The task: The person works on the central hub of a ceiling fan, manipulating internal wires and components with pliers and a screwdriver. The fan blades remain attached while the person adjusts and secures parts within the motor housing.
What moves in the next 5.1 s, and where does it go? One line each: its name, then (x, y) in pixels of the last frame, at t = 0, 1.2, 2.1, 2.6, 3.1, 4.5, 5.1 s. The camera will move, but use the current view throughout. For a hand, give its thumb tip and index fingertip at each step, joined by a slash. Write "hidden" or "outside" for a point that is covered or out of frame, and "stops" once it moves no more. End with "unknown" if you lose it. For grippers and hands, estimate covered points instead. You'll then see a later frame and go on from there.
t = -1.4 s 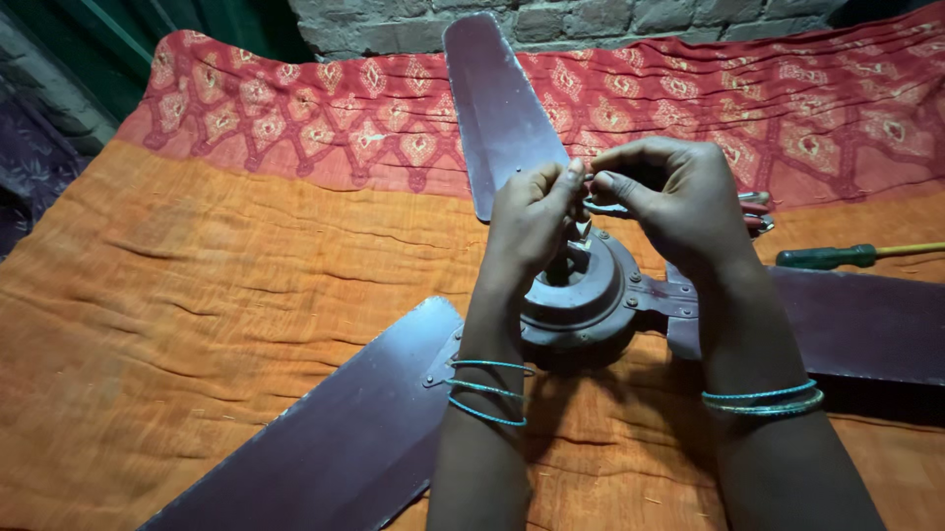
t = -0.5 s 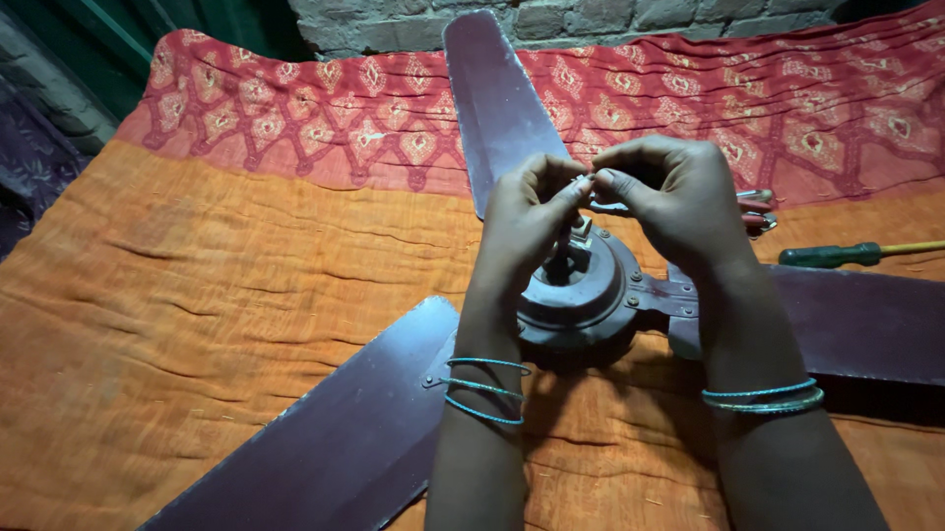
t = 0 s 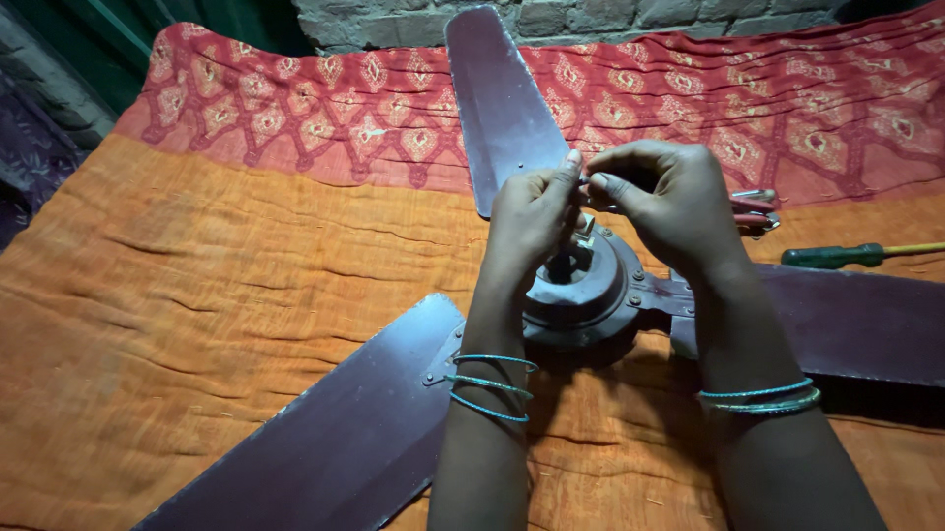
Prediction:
small dark bolt: (583, 178) (591, 175) (589, 175) (606, 177) (612, 183) (629, 174) (628, 178)
left hand: (576, 150)/(592, 196) (578, 162)/(586, 194) (575, 157)/(580, 195) (599, 175)/(597, 179) (609, 186)/(608, 182) (614, 169)/(624, 170) (617, 171)/(631, 181)
right hand: (601, 180)/(592, 167) (606, 175)/(603, 162) (605, 176)/(602, 163) (614, 173)/(612, 162) (630, 173)/(625, 166) (639, 170)/(631, 166) (642, 171)/(634, 167)

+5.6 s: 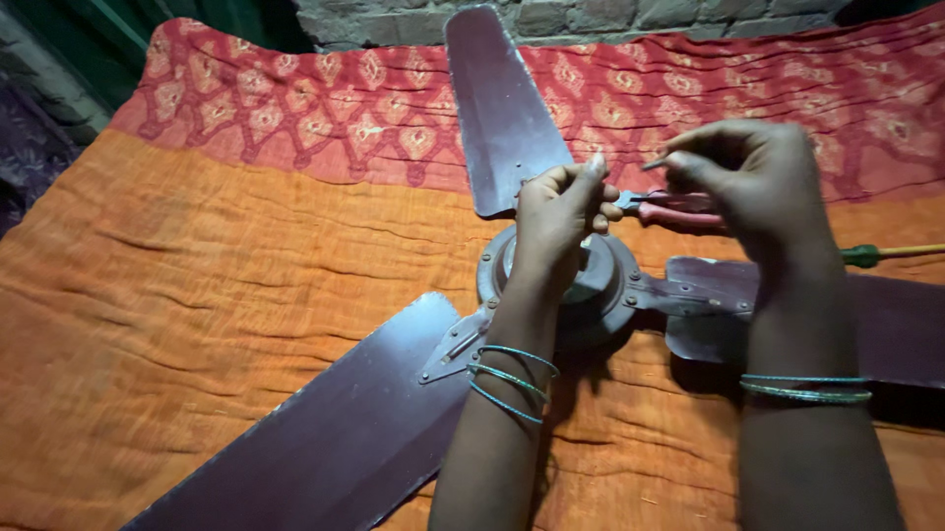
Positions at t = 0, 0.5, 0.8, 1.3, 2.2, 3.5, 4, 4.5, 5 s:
small dark bolt: (654, 164) (716, 166) (619, 179) (591, 166) (619, 180) (618, 182) (536, 157) (536, 175) hidden
dark metal plate with holes: hidden hidden hidden hidden hidden (765, 183) (652, 118) (587, 190) (585, 198)
red-handled pliers: (664, 211) (664, 211) (664, 211) (664, 211) (681, 164) (656, 165) stops
left hand: (596, 160)/(608, 181) (666, 193)/(679, 198) (599, 162)/(609, 183) (567, 148)/(587, 169) (599, 159)/(600, 184) (602, 159)/(599, 186) (516, 134)/(526, 158) (522, 150)/(531, 177) (554, 180)/(551, 205)
right hand: (683, 164)/(674, 162) (740, 156)/(741, 145) (631, 183)/(626, 169) (754, 157)/(755, 155) (729, 175)/(741, 136) (787, 193)/(796, 194) (655, 148)/(651, 142) (600, 209)/(602, 207) (595, 216)/(596, 216)

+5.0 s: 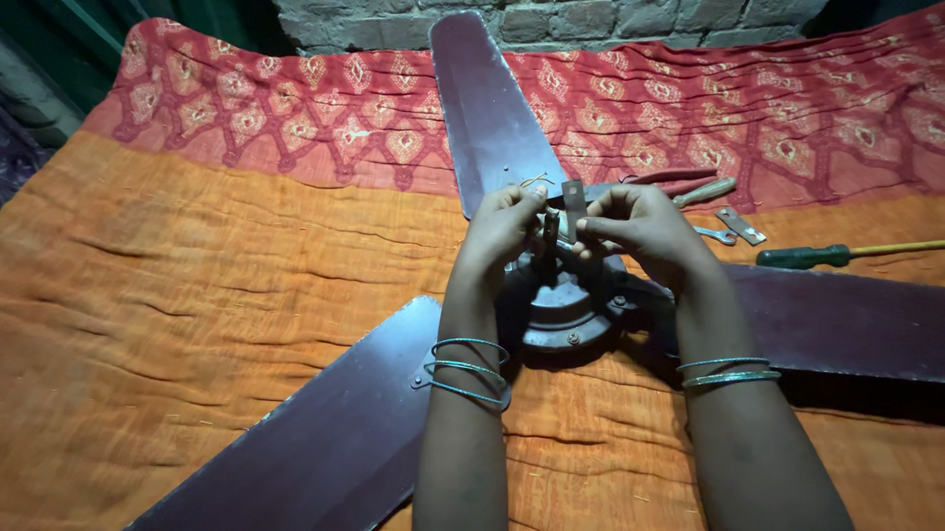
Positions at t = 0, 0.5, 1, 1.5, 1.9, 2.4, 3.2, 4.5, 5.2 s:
small dark bolt: hidden hidden hidden hidden hidden hidden (536, 210) hidden (481, 189)
dark metal plate with holes: (574, 205) (556, 196) (555, 203) (554, 206) (553, 206) (553, 206) (553, 206) (552, 209) (544, 217)
left hand: (543, 187)/(541, 212) (538, 188)/(537, 212) (537, 186)/(540, 203) (522, 191)/(523, 206) (524, 191)/(515, 213) (521, 189)/(510, 214) (527, 216)/(539, 211) (543, 213)/(553, 221) (478, 187)/(491, 194)
right hand: (584, 222)/(585, 222) (569, 214)/(568, 207) (570, 221)/(564, 209) (567, 226)/(559, 212) (564, 241)/(556, 213) (561, 242)/(556, 213) (563, 240)/(557, 214) (559, 238)/(550, 217) (566, 238)/(546, 214)

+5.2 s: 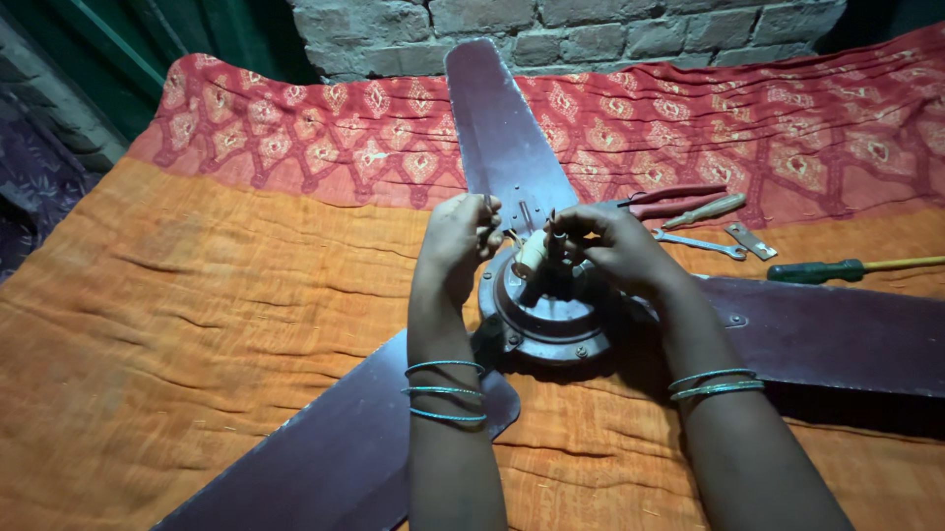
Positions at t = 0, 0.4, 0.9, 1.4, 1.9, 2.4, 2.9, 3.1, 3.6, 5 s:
small dark bolt: (489, 202) (488, 205) (488, 208) (487, 211) (545, 209) (628, 154) (583, 216) (579, 240) (573, 240) (572, 235)
dark metal plate with holes: (551, 229) (553, 232) (544, 218) (454, 197) (524, 190) (505, 179) (533, 209) (539, 211) (547, 208) (553, 209)
left hand: (486, 201)/(498, 207) (535, 217)/(532, 221) (543, 217)/(541, 212) (443, 183)/(469, 190) (510, 172)/(541, 180) (494, 157)/(512, 164) (535, 212)/(543, 205) (539, 218)/(547, 212) (549, 218)/(552, 209) (552, 220)/(556, 205)
right hand: (573, 249)/(553, 226) (571, 248)/(550, 228) (568, 240)/(559, 212) (556, 207)/(547, 199) (554, 210)/(559, 199) (637, 154)/(627, 156) (597, 218)/(587, 220) (588, 248)/(584, 241) (580, 245)/(575, 240) (582, 237)/(577, 225)

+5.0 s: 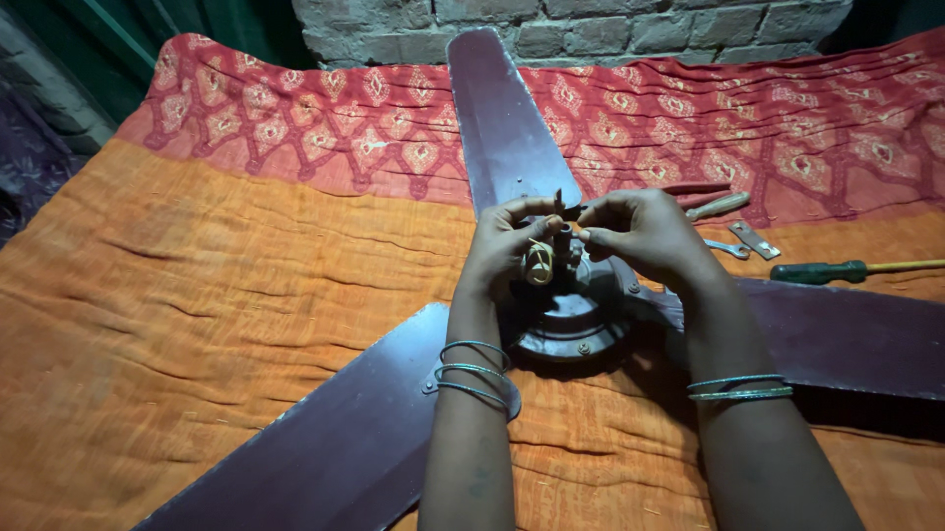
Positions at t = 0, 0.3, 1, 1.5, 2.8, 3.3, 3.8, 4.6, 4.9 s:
dark metal plate with holes: (558, 208) (557, 209) (552, 203) (523, 199) (551, 205) (567, 212) (558, 213) stops
left hand: (557, 219)/(561, 204) (552, 220)/(558, 205) (550, 214)/(556, 204) (524, 204)/(526, 196) (552, 214)/(557, 205) (550, 217)/(557, 219) (560, 241)/(552, 226) (551, 243)/(548, 233) (553, 242)/(550, 234)
right hand: (587, 237)/(582, 225) (589, 238)/(586, 233) (588, 243)/(581, 231) (591, 247)/(582, 234) (577, 237)/(577, 228) (575, 239)/(577, 228) (577, 239)/(575, 232) (578, 251)/(568, 227) (565, 246)/(564, 226)

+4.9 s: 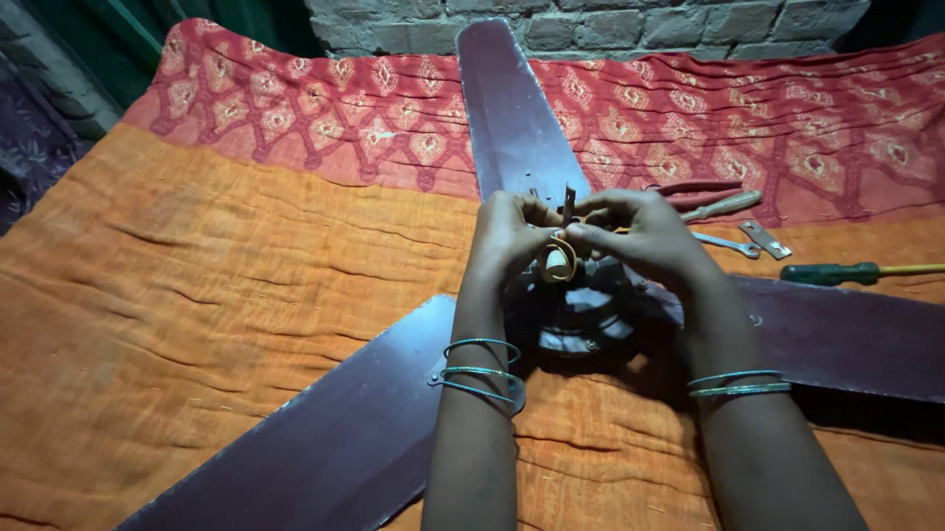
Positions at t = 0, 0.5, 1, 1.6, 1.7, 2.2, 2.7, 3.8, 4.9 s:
left hand: (561, 235)/(558, 226) (564, 237)/(562, 225) (554, 243)/(564, 225) (519, 207)/(531, 200) (525, 201)/(534, 201) (534, 220)/(547, 214) (552, 235)/(552, 219) (520, 191)/(535, 185) (572, 212)/(579, 209)

